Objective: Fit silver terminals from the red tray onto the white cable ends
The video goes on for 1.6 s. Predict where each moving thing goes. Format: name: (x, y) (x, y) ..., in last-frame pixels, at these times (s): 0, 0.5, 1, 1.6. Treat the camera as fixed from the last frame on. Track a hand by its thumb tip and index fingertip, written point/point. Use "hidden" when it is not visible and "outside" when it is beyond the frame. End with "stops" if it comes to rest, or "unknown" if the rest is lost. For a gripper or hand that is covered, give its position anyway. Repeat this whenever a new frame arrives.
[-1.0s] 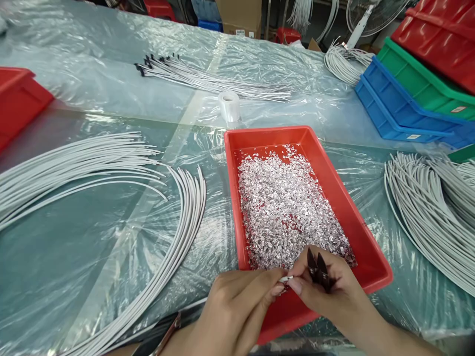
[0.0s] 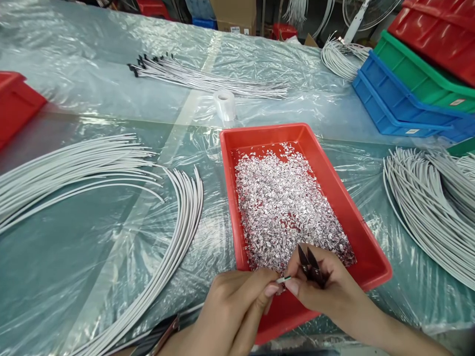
left hand: (270, 287)/(278, 310) (270, 286)/(279, 290) (271, 286)/(278, 297) (275, 286)/(276, 304)
right hand: (286, 284)/(298, 287) (282, 287)/(293, 287) (285, 283)/(289, 284) (284, 278)/(289, 284)

